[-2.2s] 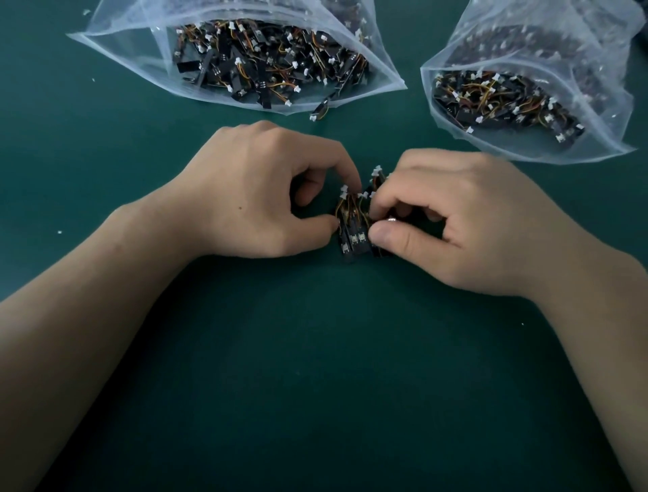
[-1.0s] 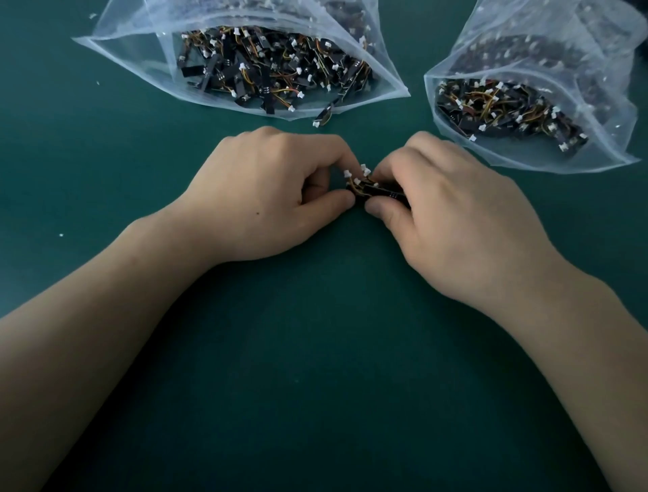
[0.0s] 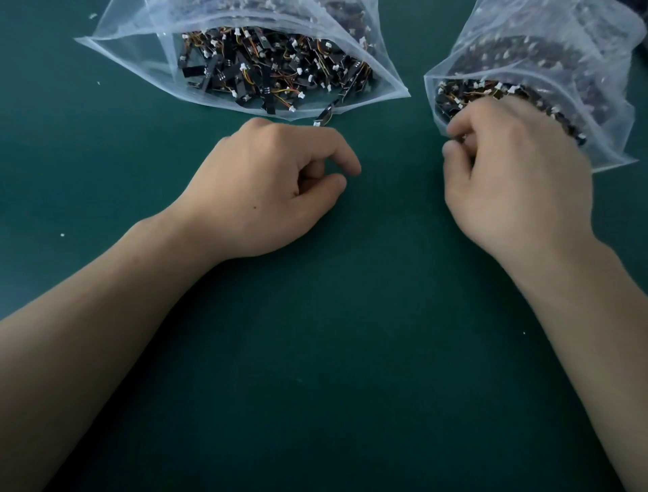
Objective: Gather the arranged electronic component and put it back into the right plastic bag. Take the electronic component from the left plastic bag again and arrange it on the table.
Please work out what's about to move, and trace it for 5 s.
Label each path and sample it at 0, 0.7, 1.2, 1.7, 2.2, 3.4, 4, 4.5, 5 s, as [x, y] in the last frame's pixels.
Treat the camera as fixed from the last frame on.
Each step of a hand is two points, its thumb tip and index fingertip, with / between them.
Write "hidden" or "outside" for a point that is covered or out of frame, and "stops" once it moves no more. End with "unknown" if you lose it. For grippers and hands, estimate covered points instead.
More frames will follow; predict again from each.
left hand: [333, 174]/[351, 170] [337, 180]/[353, 182] [337, 181]/[353, 183] [337, 180]/[353, 182] [286, 117]/[296, 101] [308, 153]/[317, 145] [312, 161]/[327, 118] [309, 156]/[331, 126] [320, 169]/[332, 132]
right hand: [459, 137]/[460, 129] [457, 145]/[470, 123] [468, 141]/[464, 151] [462, 139]/[457, 132] [427, 140]/[422, 139] [369, 170]/[364, 130] [368, 171]/[358, 127] [371, 173]/[363, 135] [366, 188]/[364, 137]

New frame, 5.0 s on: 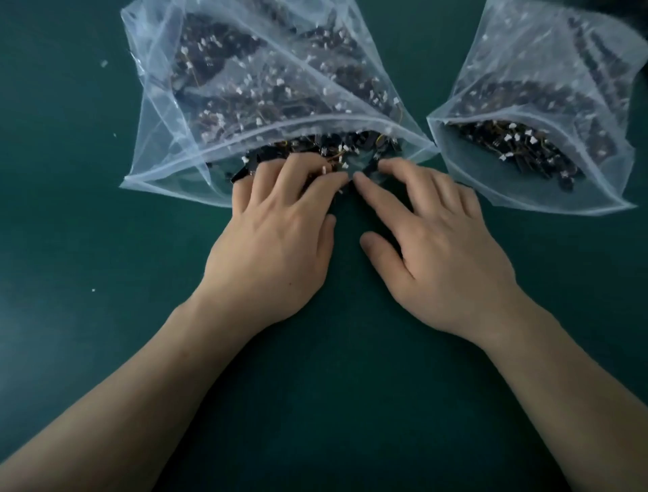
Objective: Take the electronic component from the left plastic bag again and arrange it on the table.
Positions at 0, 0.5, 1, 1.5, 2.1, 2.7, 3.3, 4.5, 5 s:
black circuit strip with orange wire: hidden hidden [371, 205] [383, 203] [395, 219] [406, 239] [406, 239] [406, 239] [389, 238]
black circuit strip with orange wire: hidden hidden hidden hidden [365, 249] [365, 249] [369, 217] [356, 247] [359, 247]
left hand: [325, 215]/[335, 176] [318, 201]/[334, 172] [336, 216]/[359, 186] [361, 227]/[368, 206] [321, 234]/[360, 223] [298, 231]/[348, 210] [305, 229]/[330, 205] [336, 243]/[342, 229] [337, 247]/[351, 222]
right hand: [369, 231]/[367, 177] [362, 223]/[358, 173] [383, 214]/[377, 204] [394, 206]/[399, 207] [414, 209]/[392, 210] [386, 251]/[386, 229] [392, 202]/[394, 219] [393, 213]/[394, 218] [392, 248]/[378, 212]

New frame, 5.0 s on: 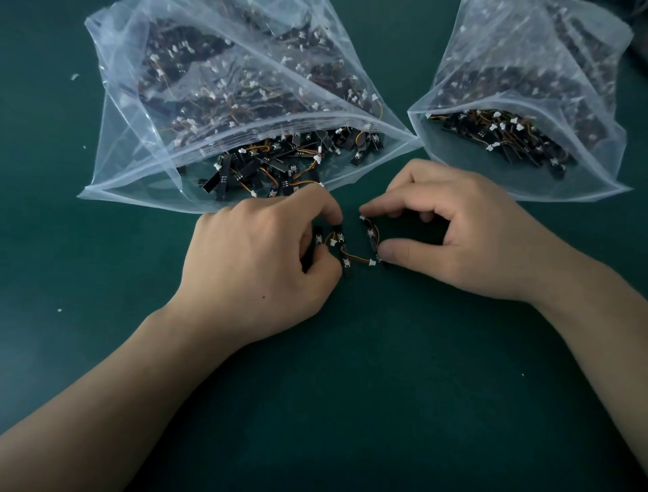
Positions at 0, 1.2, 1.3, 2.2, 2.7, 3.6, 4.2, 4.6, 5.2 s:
black circuit strip with orange wire: hidden hidden hidden hidden hidden [308, 185] [355, 202] [380, 209] [388, 205]
left hand: [319, 251]/[333, 224] [335, 261]/[335, 219] [339, 266]/[339, 224] [348, 263]/[343, 226] [309, 190]/[311, 179] [277, 196]/[299, 168] [322, 193]/[333, 197] [338, 203]/[344, 195] [294, 188]/[324, 162]
right hand: [378, 249]/[362, 212] [378, 247]/[364, 215] [372, 244]/[363, 220] [374, 241]/[360, 211] [386, 214]/[372, 189] [389, 207]/[372, 185] [385, 207]/[380, 178] [385, 199]/[384, 205] [408, 190]/[407, 202]

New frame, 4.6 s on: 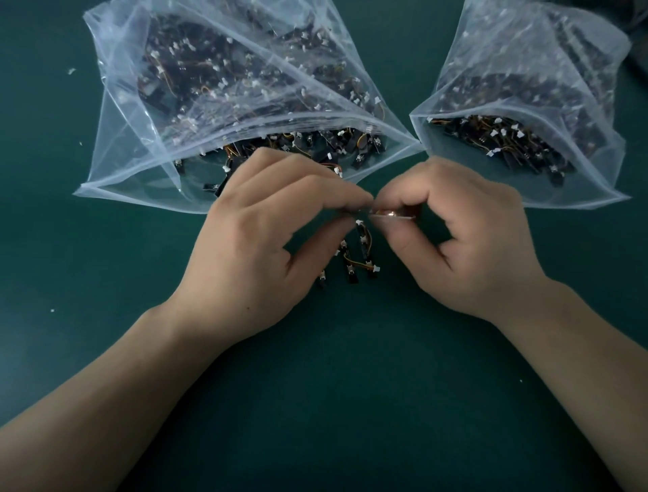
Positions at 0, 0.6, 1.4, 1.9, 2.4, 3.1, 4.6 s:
black circuit strip with orange wire: [383, 213] [390, 209] [383, 247] stops
black circuit strip with orange wire: hidden hidden hidden hidden hidden [305, 207] [353, 214]
left hand: [341, 206]/[347, 198] [296, 190]/[328, 164] [292, 197]/[319, 193] [281, 200]/[301, 196] [263, 198]/[303, 178] [252, 184]/[297, 188] [350, 200]/[338, 194]
right hand: [388, 202]/[386, 208] [411, 195]/[409, 206] [398, 238]/[402, 246] [405, 233]/[402, 228] [404, 221]/[403, 224] [438, 176]/[406, 159] [366, 218]/[378, 222]

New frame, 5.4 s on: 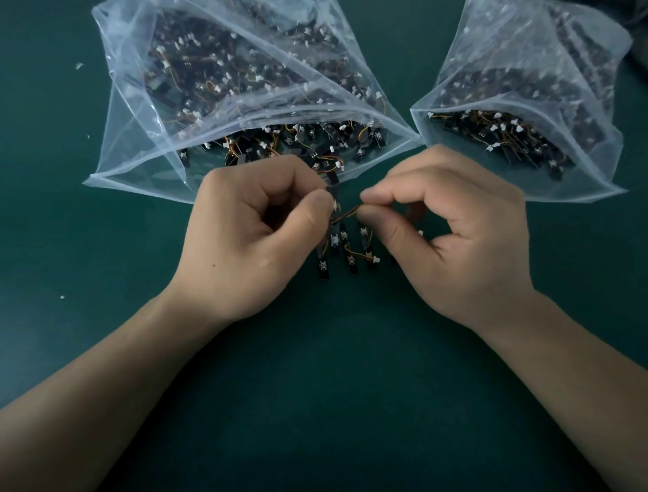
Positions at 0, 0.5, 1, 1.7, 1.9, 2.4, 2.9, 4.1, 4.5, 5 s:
black circuit strip with orange wire: [335, 223] [301, 256] [297, 258] [300, 252] [298, 255] stops
black circuit strip with orange wire: hidden hidden hidden hidden hidden hidden hidden [309, 175] [328, 199] [318, 279]
left hand: [317, 195]/[318, 226] [256, 161]/[274, 185] [264, 161]/[285, 188] [266, 164]/[286, 188] [266, 165]/[286, 189] [272, 167]/[289, 192] [266, 171]/[298, 169] [294, 167]/[306, 157] [305, 172]/[322, 162] [263, 167]/[301, 153]
right hand: [370, 198]/[373, 199] [331, 237]/[332, 239] [322, 241]/[323, 235] [327, 237]/[328, 235] [326, 242]/[324, 237] [323, 243]/[322, 238] [383, 177]/[366, 183] [346, 210]/[348, 156] [349, 216]/[342, 186] [343, 262]/[351, 268]

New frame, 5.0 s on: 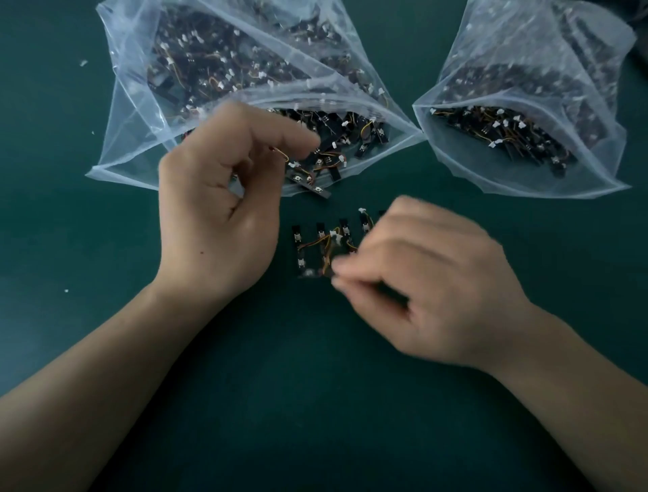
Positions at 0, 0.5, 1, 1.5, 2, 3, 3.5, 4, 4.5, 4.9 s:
black circuit strip with orange wire: [320, 273] [306, 344] [308, 318] stops
black circuit strip with orange wire: hidden hidden hidden hidden hidden [317, 187] [319, 188] [322, 189] [394, 221] [393, 220]
left hand: [266, 162]/[304, 147] [287, 177]/[319, 170] [288, 174]/[321, 167] [282, 166]/[319, 161] [293, 168]/[326, 167] [296, 195]/[316, 172] [307, 175]/[321, 148] [282, 171]/[296, 135] [345, 194]/[350, 186] [345, 196]/[352, 186]
right hand: [345, 256]/[354, 263] [316, 355]/[319, 335] [322, 305]/[336, 309] [320, 307]/[340, 314] [317, 308]/[343, 315] [358, 263]/[369, 293] [380, 233]/[381, 250] [380, 242]/[381, 250] [389, 227]/[387, 223] [401, 226]/[392, 215]

